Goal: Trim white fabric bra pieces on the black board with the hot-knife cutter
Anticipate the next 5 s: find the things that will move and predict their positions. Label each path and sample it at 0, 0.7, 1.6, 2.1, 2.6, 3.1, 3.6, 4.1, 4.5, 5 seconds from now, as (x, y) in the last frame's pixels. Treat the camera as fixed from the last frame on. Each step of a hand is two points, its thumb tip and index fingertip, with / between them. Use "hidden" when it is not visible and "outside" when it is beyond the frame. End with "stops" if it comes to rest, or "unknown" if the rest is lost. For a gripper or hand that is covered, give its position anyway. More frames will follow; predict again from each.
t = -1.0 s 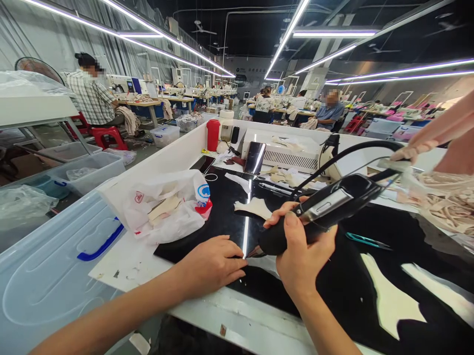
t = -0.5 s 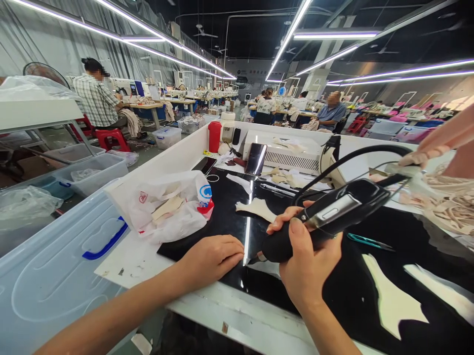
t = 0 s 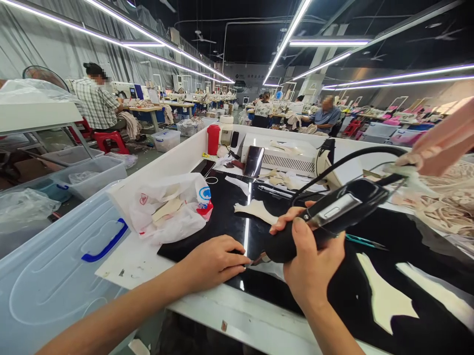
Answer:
black corded hot-knife cutter: (326, 218) (369, 230) (349, 218) (347, 225) (346, 229) (335, 234) (356, 235) (368, 229) (377, 226) (362, 218)
sheer white fabric piece: (272, 269) (272, 269) (272, 269) (272, 269) (272, 269) (272, 269) (275, 267) (261, 255) (261, 253) (261, 262)
left hand: (244, 269)/(251, 263) (262, 282)/(278, 265) (260, 299)/(280, 260) (261, 299)/(281, 263) (258, 299)/(278, 262) (257, 302)/(279, 261) (256, 275)/(255, 266) (248, 230)/(255, 232) (254, 243)/(258, 244) (268, 290)/(279, 259)
right hand: (293, 217)/(309, 209) (329, 224)/(345, 217) (312, 215)/(329, 209) (310, 222)/(329, 214) (305, 229)/(321, 219) (297, 234)/(312, 222) (318, 227)/(336, 217) (332, 223)/(349, 216) (336, 221)/(356, 215) (325, 212)/(343, 207)

